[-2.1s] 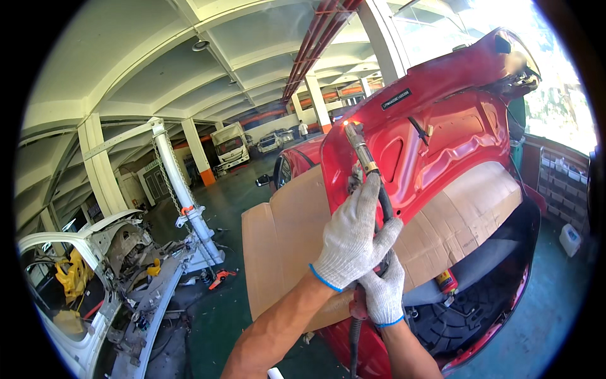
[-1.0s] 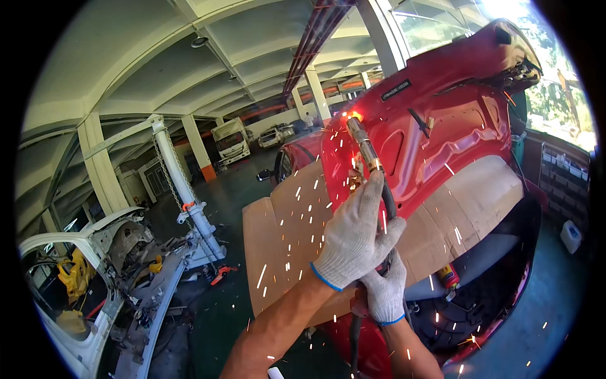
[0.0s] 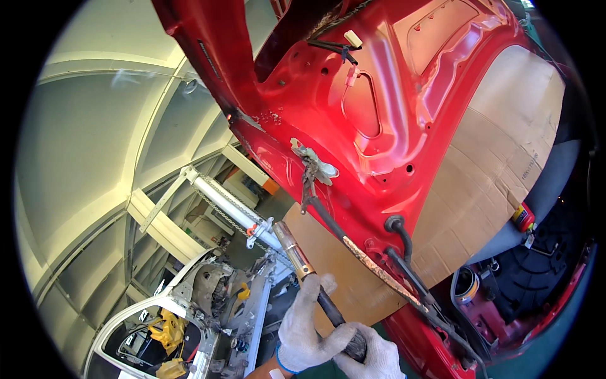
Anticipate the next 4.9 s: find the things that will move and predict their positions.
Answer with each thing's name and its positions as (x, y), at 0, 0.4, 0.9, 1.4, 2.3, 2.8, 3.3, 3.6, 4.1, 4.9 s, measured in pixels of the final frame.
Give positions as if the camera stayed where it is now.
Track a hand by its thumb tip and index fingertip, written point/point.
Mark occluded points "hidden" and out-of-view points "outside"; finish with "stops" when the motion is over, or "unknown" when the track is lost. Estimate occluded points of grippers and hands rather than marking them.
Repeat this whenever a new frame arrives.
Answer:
MIG welding torch: (323, 299) (322, 287) (298, 202) (312, 180) (311, 177) (307, 179) (305, 180) stops
left hand: (355, 326)/(312, 275) (358, 323)/(303, 265) (339, 251)/(266, 182) (347, 231)/(272, 160) (350, 222)/(281, 155) (342, 226)/(275, 155) (335, 225)/(273, 155) (336, 230)/(271, 157) (340, 235)/(272, 161) (338, 234)/(264, 157)
right hand: (338, 354)/(353, 322) (337, 349)/(350, 316) (315, 309)/(333, 280) (314, 291)/(328, 268) (315, 284)/(321, 268) (307, 284)/(315, 271) (300, 284)/(309, 274) (309, 288)/(316, 272) stops

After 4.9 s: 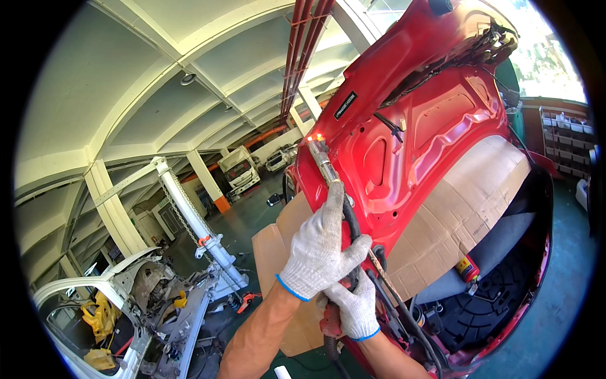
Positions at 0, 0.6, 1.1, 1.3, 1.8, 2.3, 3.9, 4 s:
MIG welding torch: (347, 206) (349, 207) (348, 208) (346, 206) (343, 203) (345, 201) (330, 354) (331, 352)
left hand: (364, 241)/(332, 179) (364, 240)/(335, 181) (366, 245)/(334, 184) (364, 241)/(332, 182) (359, 239)/(330, 181) (357, 238)/(333, 180) (304, 364)/(302, 302) (303, 357)/(302, 295)
right hand: (325, 282)/(330, 274) (328, 282)/(331, 274) (328, 285)/(332, 274) (326, 282)/(331, 272) (323, 280)/(328, 270) (321, 278)/(327, 270) outside/(353, 366) outside/(353, 364)

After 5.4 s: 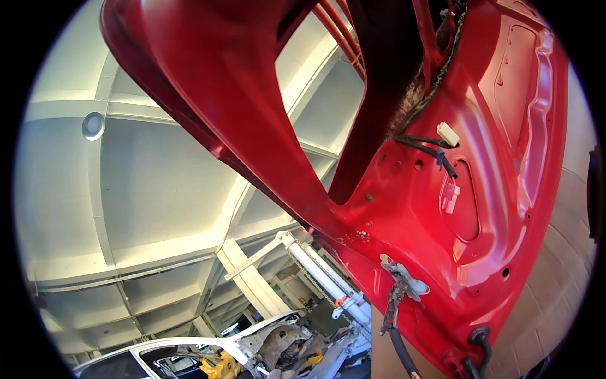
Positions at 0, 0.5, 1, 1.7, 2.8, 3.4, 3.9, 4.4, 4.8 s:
left hand: outside/(277, 372) outside/(279, 365) outside/(286, 372) outside outside (333, 272)/(330, 258) (355, 251)/(354, 258) (360, 255)/(355, 255) (348, 250)/(355, 255)

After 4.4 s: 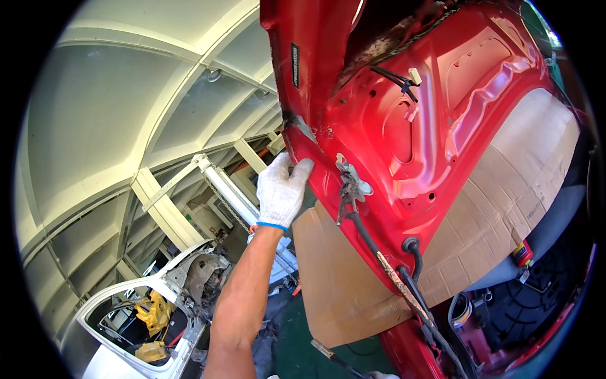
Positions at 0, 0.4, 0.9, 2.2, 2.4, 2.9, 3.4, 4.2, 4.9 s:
MIG welding torch: (341, 363) (342, 363) (346, 366) (328, 200) (326, 199) (325, 197) (332, 206) (327, 201) (328, 200)
left hand: (308, 161)/(300, 162) (297, 155)/(301, 162) (298, 165)/(296, 150) (387, 236)/(367, 230) (386, 231)/(364, 228) (383, 229)/(362, 227) (394, 250)/(379, 240) (390, 237)/(373, 229) (387, 234)/(372, 226)
right hand: outside/(368, 375) outside/(368, 374) outside/(370, 375) (339, 292)/(351, 281) (339, 290)/(350, 278) (337, 288)/(349, 278) (342, 297)/(354, 289) (339, 290)/(352, 282) (337, 288)/(351, 283)

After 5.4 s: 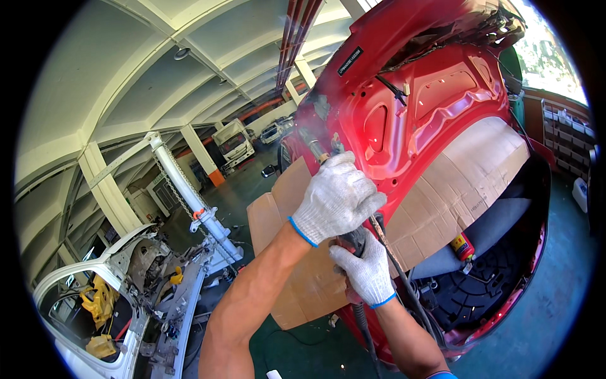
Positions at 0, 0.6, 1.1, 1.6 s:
MIG welding torch: (331, 170) (331, 170) (329, 171) (272, 332)
left hand: (381, 200)/(369, 193) (380, 201)/(369, 193) (380, 199)/(366, 193) (293, 378)/(295, 378)
right hand: (332, 249)/(340, 244) (332, 249)/(340, 244) (332, 252)/(338, 240) (306, 367)/(306, 346)

